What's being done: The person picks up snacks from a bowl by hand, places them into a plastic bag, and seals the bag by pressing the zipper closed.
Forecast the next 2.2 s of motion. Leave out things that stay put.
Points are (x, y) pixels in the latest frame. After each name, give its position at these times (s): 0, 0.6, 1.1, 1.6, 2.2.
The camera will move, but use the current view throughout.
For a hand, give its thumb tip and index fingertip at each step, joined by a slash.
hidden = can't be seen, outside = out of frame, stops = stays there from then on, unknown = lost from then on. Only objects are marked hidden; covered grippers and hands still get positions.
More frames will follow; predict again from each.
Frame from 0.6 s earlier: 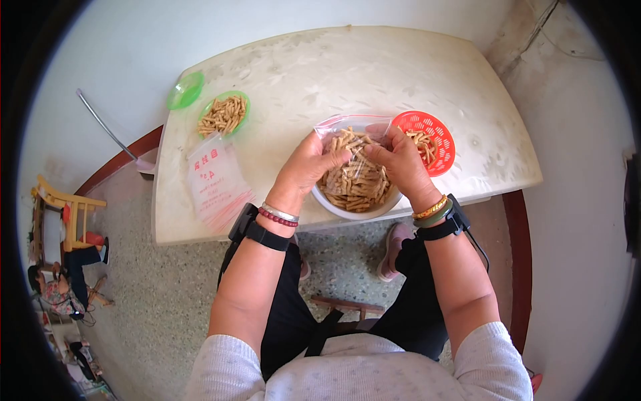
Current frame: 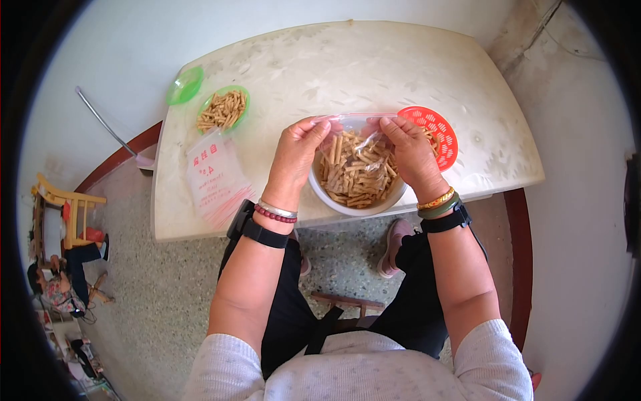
left hand: (327, 121)/(336, 121) (341, 126)/(343, 120) (319, 128)/(321, 113) (322, 122)/(319, 117) (318, 125)/(316, 129)
right hand: (382, 120)/(369, 124) (372, 120)/(366, 115) (387, 120)/(381, 124) (384, 120)/(378, 128) (383, 127)/(385, 133)

